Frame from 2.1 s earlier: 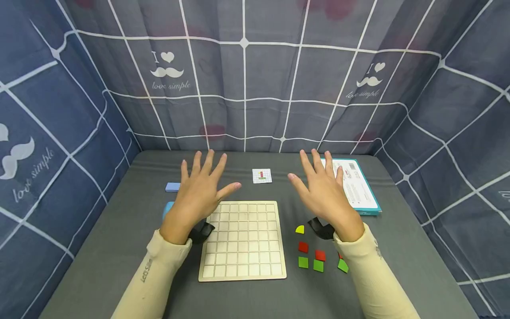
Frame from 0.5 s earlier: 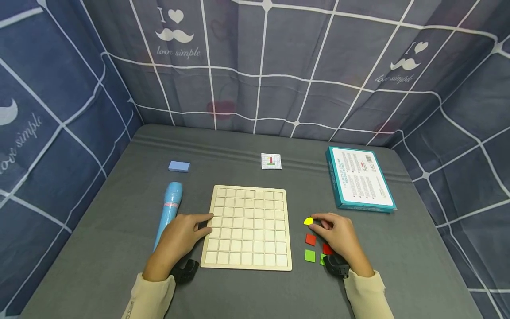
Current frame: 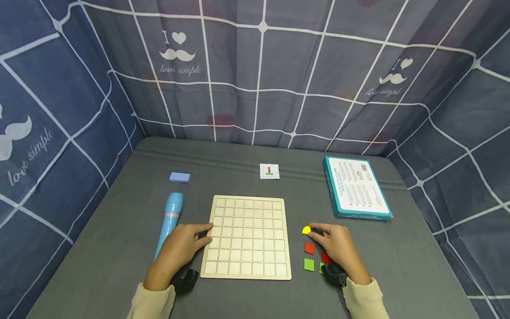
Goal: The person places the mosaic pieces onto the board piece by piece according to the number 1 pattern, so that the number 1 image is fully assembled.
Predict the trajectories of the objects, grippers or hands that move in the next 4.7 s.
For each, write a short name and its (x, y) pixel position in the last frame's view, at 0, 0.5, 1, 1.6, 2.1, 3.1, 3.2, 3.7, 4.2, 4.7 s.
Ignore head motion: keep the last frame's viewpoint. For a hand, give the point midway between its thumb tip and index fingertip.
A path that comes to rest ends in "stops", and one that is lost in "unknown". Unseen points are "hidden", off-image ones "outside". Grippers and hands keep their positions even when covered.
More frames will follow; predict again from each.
yellow quarter-circle mosaic piece: (307, 230) (305, 228) (292, 223) (269, 215) (254, 211) (239, 212) stops
right hand: (307, 232) (305, 232) (292, 226) (268, 217) (252, 213) (237, 213) (238, 212) (239, 213) (255, 213) (280, 233)

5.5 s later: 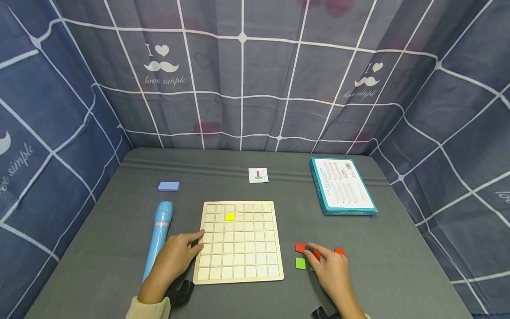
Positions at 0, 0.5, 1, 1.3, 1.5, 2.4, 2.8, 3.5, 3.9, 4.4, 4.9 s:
red square mosaic piece: (300, 247) (300, 247) (300, 246) (300, 245) (302, 242) (294, 223) (277, 217) (254, 216) (246, 217) (241, 217) (239, 217)
right hand: (304, 251) (300, 251) (300, 251) (302, 250) (303, 247) (294, 227) (277, 220) (253, 219) (245, 219) (240, 220) (239, 219)

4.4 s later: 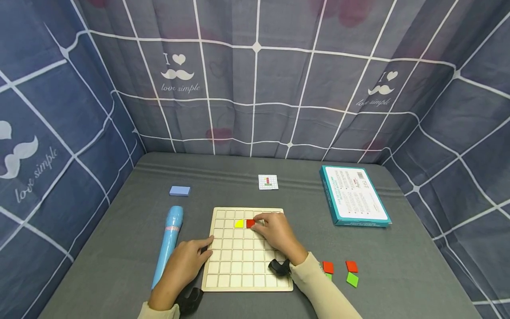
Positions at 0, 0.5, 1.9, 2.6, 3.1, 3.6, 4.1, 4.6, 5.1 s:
red square mosaic piece: (328, 267) (328, 267) (328, 267) (328, 267) (330, 267) (330, 267) (325, 261) (312, 253) (291, 250)
right hand: (250, 226) (248, 225) (319, 256) (331, 269) (330, 272) (330, 272) (325, 265) (312, 259) (291, 254)

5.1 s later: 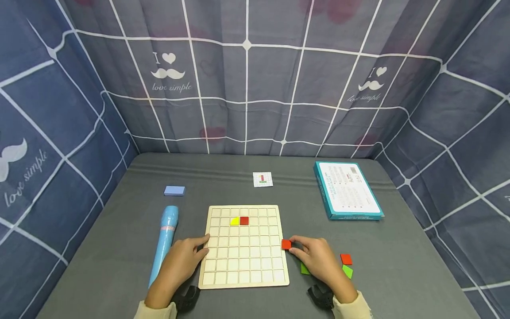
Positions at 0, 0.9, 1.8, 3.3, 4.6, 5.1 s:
red square mosaic piece: (286, 245) (259, 239) (244, 229) stops
right hand: (286, 249) (258, 242) (244, 232) (274, 234) (348, 260) (347, 262)

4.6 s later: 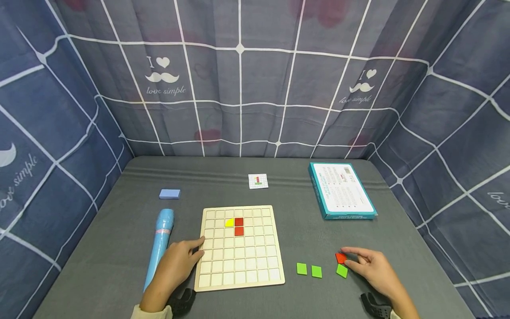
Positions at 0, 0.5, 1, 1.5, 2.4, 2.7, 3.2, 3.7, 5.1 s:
red square mosaic piece: (341, 258) (341, 258) (341, 258) (341, 257) (321, 242) (308, 239) (277, 239) (260, 238) (240, 241)
right hand: (342, 259) (341, 261) (340, 262) (340, 261) (319, 247) (306, 245) (273, 245) (256, 243) (235, 245)

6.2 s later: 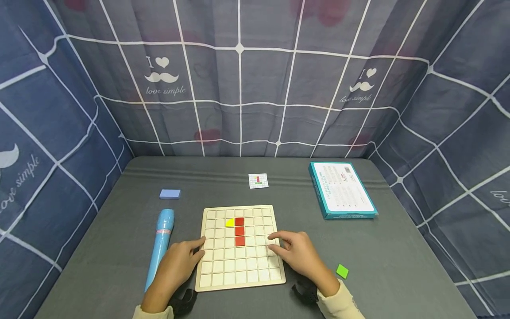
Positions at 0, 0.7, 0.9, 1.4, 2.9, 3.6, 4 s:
green square mosaic piece: (302, 268) (302, 268) (302, 268) (302, 269) (274, 258) (246, 257) (235, 253)
right hand: (266, 246) (304, 267) (303, 271) (303, 275) (273, 263) (245, 262) (235, 257)

